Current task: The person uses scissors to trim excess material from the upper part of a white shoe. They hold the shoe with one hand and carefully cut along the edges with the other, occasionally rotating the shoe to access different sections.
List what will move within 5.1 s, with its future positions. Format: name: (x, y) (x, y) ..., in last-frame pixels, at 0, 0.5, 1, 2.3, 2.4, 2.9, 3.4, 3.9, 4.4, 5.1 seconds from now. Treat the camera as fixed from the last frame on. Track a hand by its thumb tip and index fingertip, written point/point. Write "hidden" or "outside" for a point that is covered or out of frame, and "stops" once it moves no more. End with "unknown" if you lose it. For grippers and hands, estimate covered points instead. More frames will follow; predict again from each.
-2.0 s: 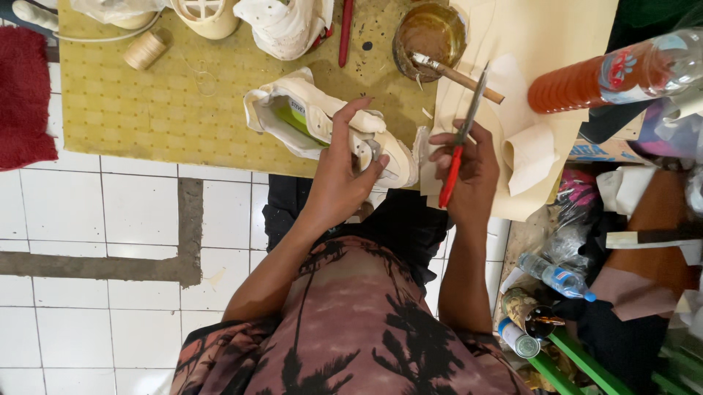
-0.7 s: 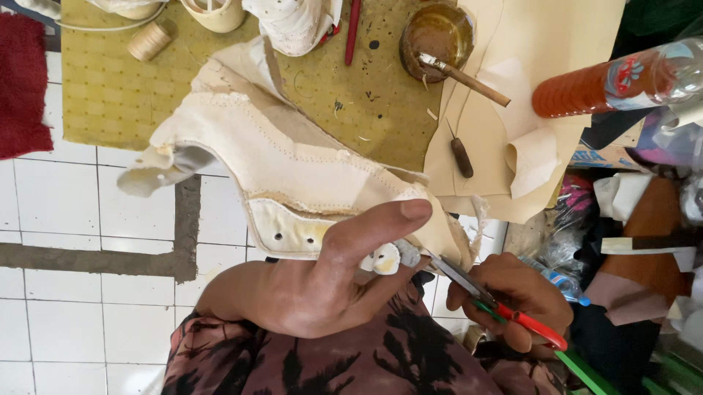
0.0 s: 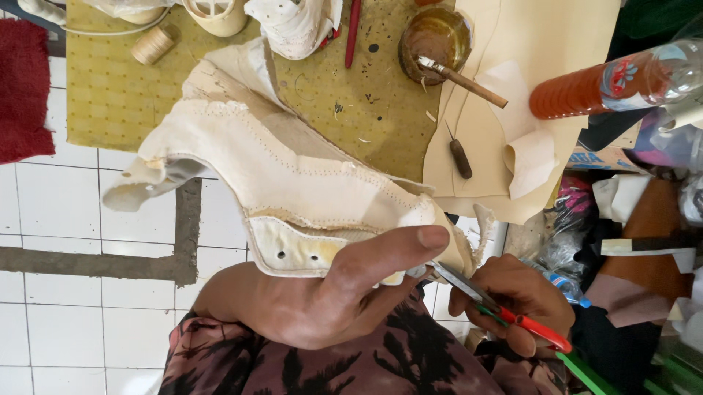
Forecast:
left hand: (417, 265)/(432, 241) (410, 268)/(440, 250) (412, 257)/(434, 236) (434, 270)/(445, 217) (433, 268)/(448, 225) (401, 231)/(454, 229) (385, 260)/(436, 239) (393, 251)/(434, 232) (403, 267)/(429, 230) (401, 252)/(435, 225)
right hand: (523, 348)/(456, 323) (526, 348)/(462, 321) (528, 349)/(463, 323) (518, 346)/(460, 314) (517, 346)/(460, 313) (510, 338)/(456, 303) (510, 334)/(455, 304) (513, 340)/(459, 309) (507, 340)/(454, 306) (491, 329)/(454, 301)

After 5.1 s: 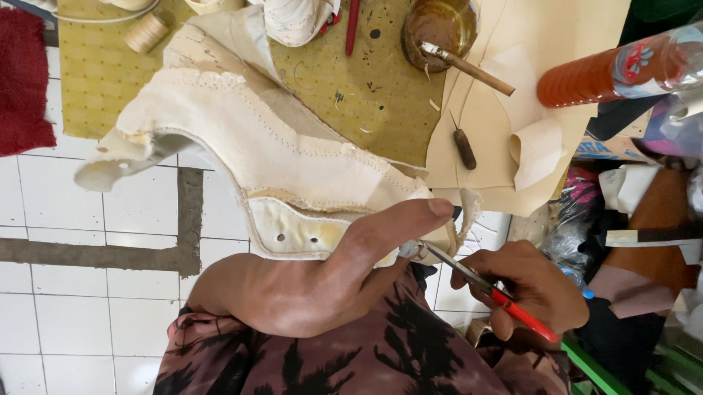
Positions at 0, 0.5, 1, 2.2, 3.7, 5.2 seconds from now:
white shoe upper with cream toe panel: (288, 162) (286, 157) (299, 157) (395, 177) (352, 159) (373, 155)
scissors with red and green handles: (489, 290) (490, 292) (492, 294) (504, 161) (476, 169) (503, 168)
left hand: (401, 246)/(436, 220) (394, 238)/(414, 202) (402, 239)/(417, 196) (358, 241)/(388, 206) (391, 193)/(389, 160) (401, 211)/(406, 194)
right hand: (493, 324)/(455, 294) (514, 332)/(462, 303) (510, 332)/(467, 298) (464, 183)/(471, 156) (401, 171)/(455, 159) (428, 181)/(475, 169)

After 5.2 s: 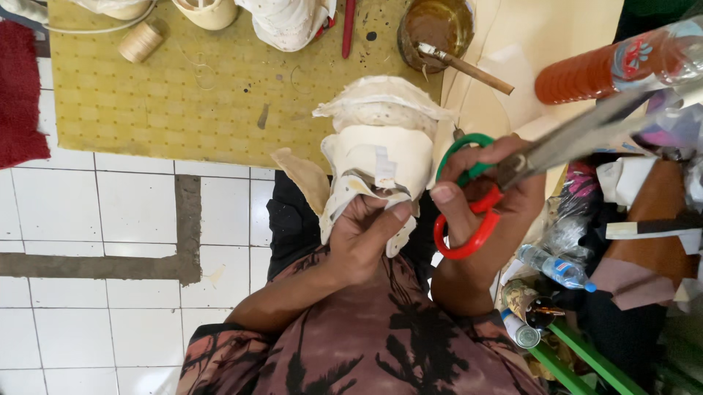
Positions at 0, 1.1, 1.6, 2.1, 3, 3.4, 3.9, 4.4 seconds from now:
white shoe upper with cream toe panel: (376, 159) (343, 141) (339, 145) (340, 155) (365, 161) (376, 170) (389, 189) (389, 196)
scissors with red and green handles: (511, 170) (389, 275) (398, 277) (396, 277) (416, 279) (432, 286) (449, 285) (461, 300)
left hand: (405, 215)/(410, 197) (400, 205)/(375, 189) (384, 198)/(381, 176) (394, 207)/(392, 206) (401, 233)/(406, 212) (397, 247)/(401, 230) (394, 267)/(399, 247) (393, 277)/(396, 261)
right hand: (434, 185)/(482, 171) (439, 326)/(347, 307) (446, 321)/(358, 311) (449, 328)/(360, 315) (473, 329)/(389, 333) (476, 340)/(396, 310) (433, 298)/(419, 302) (492, 354)/(426, 309)

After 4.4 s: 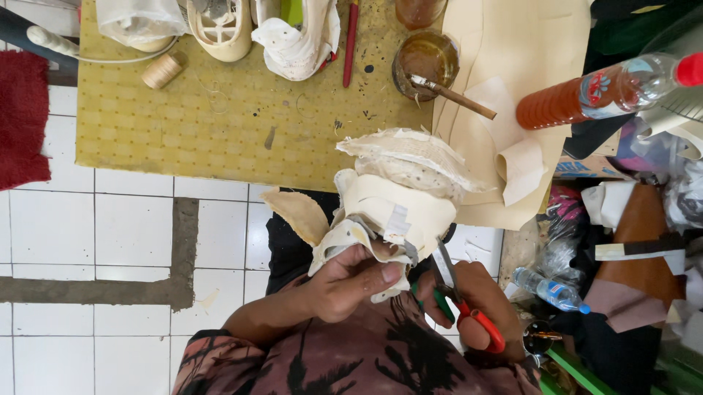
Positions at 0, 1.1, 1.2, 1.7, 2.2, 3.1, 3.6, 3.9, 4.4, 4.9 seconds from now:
scissors with red and green handles: (453, 293) (450, 281) stops
left hand: (390, 283)/(392, 267) (393, 275)/(398, 262) (395, 277)/(401, 266) (400, 279)/(405, 277) (400, 276)/(403, 273) (393, 281)/(393, 279) (391, 282)/(395, 281) (400, 276)/(398, 270) (397, 246)/(384, 276) (400, 249)/(392, 285)
right hand: (481, 334)/(421, 306) (472, 305)/(423, 302) (469, 309)/(425, 307) (459, 303)/(421, 296) (473, 320)/(419, 291) (463, 303)/(427, 294) (491, 331)/(428, 299) (471, 326)/(419, 296) (512, 328)/(447, 323) (447, 295)/(425, 300)

